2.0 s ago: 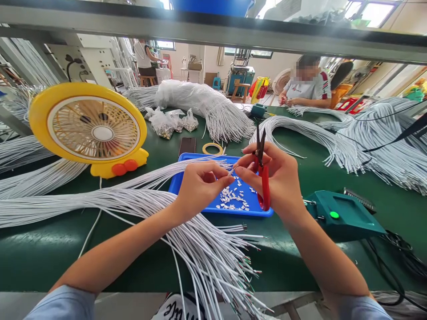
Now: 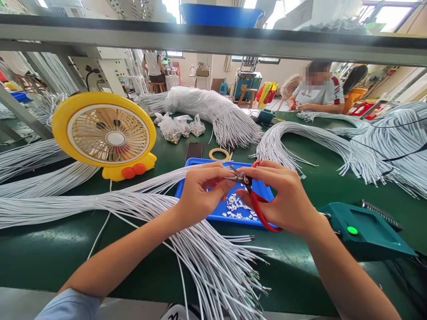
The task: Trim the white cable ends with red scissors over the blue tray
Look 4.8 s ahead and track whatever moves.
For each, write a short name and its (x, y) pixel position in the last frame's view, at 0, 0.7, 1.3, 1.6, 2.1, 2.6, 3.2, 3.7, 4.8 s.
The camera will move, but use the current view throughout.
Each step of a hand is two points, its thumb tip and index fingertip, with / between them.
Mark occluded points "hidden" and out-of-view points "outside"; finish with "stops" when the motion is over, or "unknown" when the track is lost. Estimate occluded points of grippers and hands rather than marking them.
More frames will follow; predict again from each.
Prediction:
red-handled scissors: (252, 189) (263, 173) (272, 179) (270, 180) (269, 180) (270, 175) (265, 182) (263, 169) (251, 163)
white cable: (229, 180) (206, 179) (240, 182) (241, 182) (240, 181) (241, 180) (237, 181) (225, 196) (237, 176)
left hand: (238, 181)/(243, 183) (217, 157)/(221, 159) (245, 184)/(245, 189) (246, 186)/(246, 187) (245, 184)/(244, 188) (252, 189)/(241, 193) (248, 188)/(237, 186) (245, 181)/(240, 188) (240, 179)/(242, 182)
right hand: (239, 192)/(233, 173) (244, 167)/(244, 159) (241, 183)/(248, 165) (240, 183)/(247, 166) (241, 183)/(248, 165) (244, 175)/(250, 161) (236, 181)/(244, 165) (244, 168)/(247, 156) (243, 161)/(241, 151)

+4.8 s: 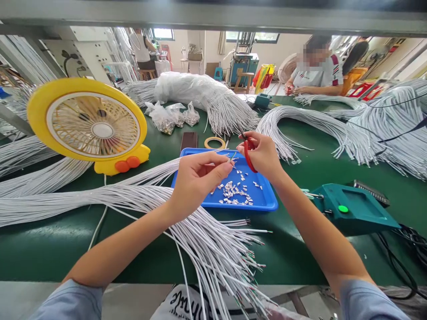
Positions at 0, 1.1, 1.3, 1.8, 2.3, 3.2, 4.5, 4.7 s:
red-handled scissors: (247, 149) (251, 150) (258, 144) (265, 142) (269, 141) (287, 133) (261, 159) (259, 164)
white cable: (230, 162) (237, 191) (272, 252) hidden hidden hidden hidden hidden
white cable: hidden hidden hidden hidden (192, 160) (248, 195) (231, 163) (230, 163)
left hand: (234, 164)/(235, 167) (245, 190)/(246, 195) (274, 253)/(257, 257) (210, 174)/(207, 175) (194, 165)/(189, 162) (253, 198)/(247, 205) (239, 169)/(237, 170) (242, 167)/(234, 175)
right hand: (238, 147)/(236, 137) (236, 148)/(238, 137) (241, 144)/(244, 133) (245, 139)/(250, 129) (249, 138)/(253, 127) (266, 129)/(272, 120) (231, 167)/(243, 140) (230, 168)/(240, 144)

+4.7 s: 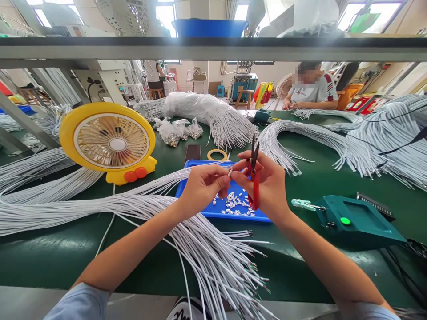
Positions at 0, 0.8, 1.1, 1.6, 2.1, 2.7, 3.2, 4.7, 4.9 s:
red-handled scissors: (254, 174) (259, 171) (259, 169) (261, 171) (265, 168) (252, 180) (261, 175) (241, 182) (238, 182)
white cable: (229, 173) (229, 175) (230, 175) (232, 178) (228, 176) (220, 167) (223, 168) (220, 163) (221, 164)
left hand: (239, 177)/(232, 183) (234, 176)/(224, 178) (236, 177)/(229, 178) (235, 179)/(237, 184) (234, 179)/(234, 177) (223, 169)/(225, 174) (225, 170)/(229, 176) (222, 166)/(225, 167) (223, 170)/(227, 172)
right hand: (229, 177)/(237, 156) (234, 172)/(240, 156) (232, 171)/(240, 155) (233, 175)/(240, 156) (240, 168)/(249, 154) (237, 177)/(234, 163) (238, 172)/(243, 159) (228, 180)/(228, 166) (228, 179)/(225, 166)

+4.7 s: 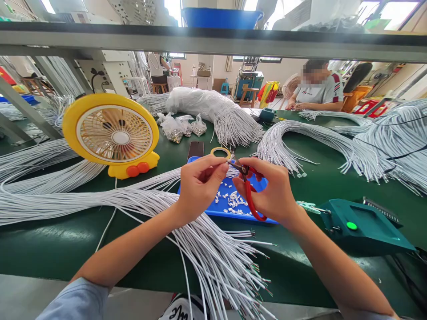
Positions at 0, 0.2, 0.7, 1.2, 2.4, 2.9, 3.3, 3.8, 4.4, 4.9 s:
red-handled scissors: (248, 182) (246, 182) (246, 184) (248, 170) (270, 179) (271, 180) (274, 176) (272, 174) (249, 168) (255, 164)
white cable: (228, 162) (230, 163) (230, 166) (211, 154) (242, 179) (242, 177) (242, 180) (243, 177) (231, 168) (239, 176)
left hand: (230, 165)/(234, 166) (231, 169)/(235, 172) (232, 172)/(235, 175) (218, 150)/(220, 154) (252, 188)/(244, 183) (244, 184)/(242, 182) (244, 178)/(242, 191) (247, 180)/(242, 189) (235, 168)/(233, 172) (242, 180)/(245, 180)
right hand: (234, 179)/(235, 165) (235, 179)/(232, 165) (233, 182)/(230, 167) (238, 169)/(236, 163) (243, 182)/(250, 165) (242, 183)/(250, 163) (244, 180)/(251, 160) (242, 179)/(250, 158) (237, 169)/(235, 158) (241, 162)/(241, 152)

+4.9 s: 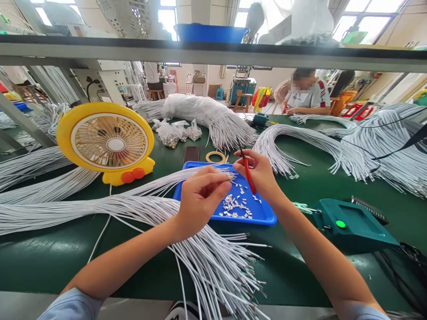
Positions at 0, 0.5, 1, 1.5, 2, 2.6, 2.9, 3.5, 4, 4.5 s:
red-handled scissors: (246, 166) (253, 169) (260, 163) (262, 163) (271, 159) (313, 152) (311, 152) (248, 192) stops
white cable: (230, 178) (267, 254) (261, 275) hidden hidden hidden hidden hidden hidden hidden
white cable: hidden hidden hidden hidden (185, 170) (233, 194) (264, 262) (227, 196) (229, 203) (228, 202)
left hand: (232, 182)/(236, 181) (257, 258)/(260, 271) (265, 279)/(258, 284) (273, 285)/(274, 277) (189, 169)/(185, 168) (230, 191)/(224, 199) (262, 261)/(259, 274) (235, 190)/(235, 193) (238, 199)/(235, 201) (236, 198)/(235, 202)
right hand: (233, 165)/(233, 156) (238, 169)/(238, 158) (243, 162)/(243, 154) (243, 161)/(243, 153) (250, 159)/(251, 151) (291, 150)/(302, 136) (286, 148)/(297, 136) (234, 192)/(241, 185) stops

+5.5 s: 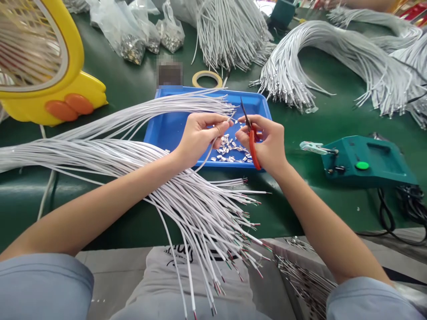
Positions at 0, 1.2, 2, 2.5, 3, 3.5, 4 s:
red-handled scissors: (252, 135) (243, 143) (270, 127) (270, 130) (267, 128) (269, 127) (263, 133)
white cable: (215, 140) (215, 143) (238, 133) (241, 132) (237, 139) (238, 132) (236, 136)
left hand: (235, 123)/(235, 129) (242, 126)/(237, 135) (247, 140)/(245, 139) (246, 139)/(243, 136) (242, 141)/(242, 143) (249, 143)/(240, 143) (247, 144)/(236, 142)
right hand: (237, 133)/(237, 122) (231, 144)/(230, 133) (242, 130)/(250, 115) (244, 133)/(253, 115) (238, 137)/(247, 117) (246, 128)/(253, 114) (238, 133)/(248, 117)

